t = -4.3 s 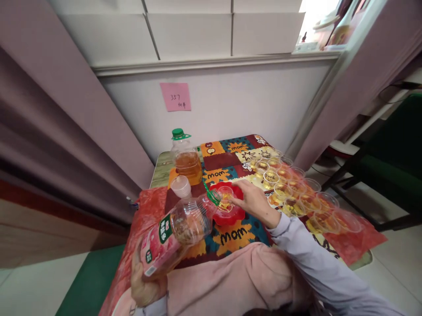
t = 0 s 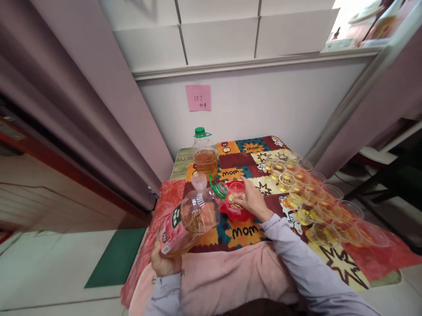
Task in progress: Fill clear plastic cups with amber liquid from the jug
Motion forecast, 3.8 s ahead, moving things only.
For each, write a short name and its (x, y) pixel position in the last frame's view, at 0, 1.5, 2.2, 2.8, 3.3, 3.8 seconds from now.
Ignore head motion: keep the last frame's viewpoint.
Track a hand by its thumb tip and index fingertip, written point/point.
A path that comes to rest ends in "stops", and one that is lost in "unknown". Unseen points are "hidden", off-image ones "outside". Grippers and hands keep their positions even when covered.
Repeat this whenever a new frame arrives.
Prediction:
pink-labeled jug of amber liquid: (192, 220) (196, 219) (193, 219) (195, 215) (195, 213) (196, 211)
left hand: (157, 237)/(165, 227) (159, 233)/(167, 222) (166, 224)/(164, 214) (175, 218)/(167, 210) unknown
right hand: (234, 198)/(239, 177) (223, 202)/(216, 193) unknown

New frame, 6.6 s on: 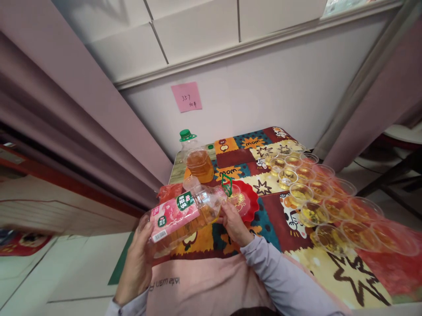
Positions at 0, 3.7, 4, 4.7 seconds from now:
pink-labeled jug of amber liquid: (184, 218) (184, 218) (184, 219) (177, 230)
right hand: (221, 200)/(214, 198) (221, 200)/(214, 198) (221, 200)/(213, 198) (201, 225)/(202, 207)

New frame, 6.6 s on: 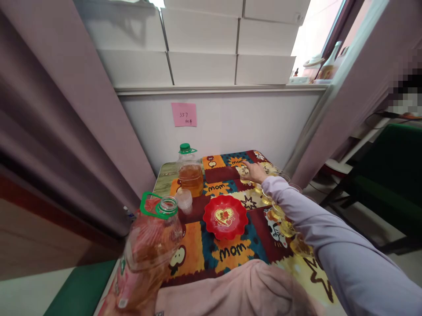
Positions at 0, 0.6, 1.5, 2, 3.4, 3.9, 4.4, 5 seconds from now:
pink-labeled jug of amber liquid: (150, 255) (148, 257) (152, 256) (149, 254) (151, 251) (153, 252) (170, 247) (172, 251)
clear plastic cup: (184, 201) (184, 201) (185, 201) (202, 184) (225, 212) stops
left hand: (106, 293)/(129, 262) (107, 295)/(128, 262) (109, 295)/(131, 264) (110, 294)/(131, 266) (115, 290)/(134, 261) (116, 290)/(133, 263) (129, 281)/(138, 261) (134, 270)/(138, 255)
right hand: (243, 177)/(242, 163) (241, 179)/(243, 168) (187, 203)/(182, 203) (205, 190)/(202, 190) (226, 215)/(230, 197) (209, 219)/(206, 209) (203, 243)/(198, 214) (207, 228)/(200, 217)

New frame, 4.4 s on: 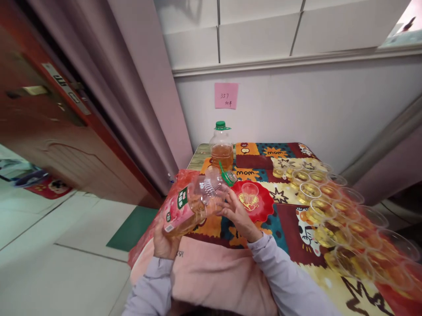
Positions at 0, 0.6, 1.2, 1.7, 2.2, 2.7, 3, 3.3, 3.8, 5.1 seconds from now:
pink-labeled jug of amber liquid: (193, 204) (194, 206) (201, 199) (202, 196) (203, 194) (204, 193) (205, 192) stops
left hand: (163, 216)/(170, 206) (166, 207)/(171, 201) (177, 196)/(179, 190) (183, 193)/(181, 186) (185, 189)/(184, 184) (188, 186)/(187, 182) stops
right hand: (220, 208)/(221, 185) (226, 198)/(223, 189) (234, 193)/(229, 186) (238, 190)/(229, 186) (239, 189)/(230, 186) stops

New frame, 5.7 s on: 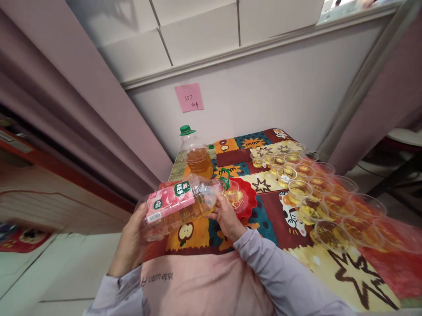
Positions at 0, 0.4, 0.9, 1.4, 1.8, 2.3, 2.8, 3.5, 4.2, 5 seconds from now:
pink-labeled jug of amber liquid: (180, 204) (180, 204) (180, 204) (180, 205) (180, 205) (180, 205) (180, 205) (180, 205) (179, 217) (161, 222)
right hand: (216, 191)/(209, 192) (216, 191)/(209, 193) (216, 191)/(209, 193) (216, 191)/(209, 194) (216, 191)/(209, 193) (215, 192)/(209, 193) (215, 192)/(209, 193) (215, 192)/(209, 192) (210, 199)/(207, 192) (226, 189)/(229, 176)

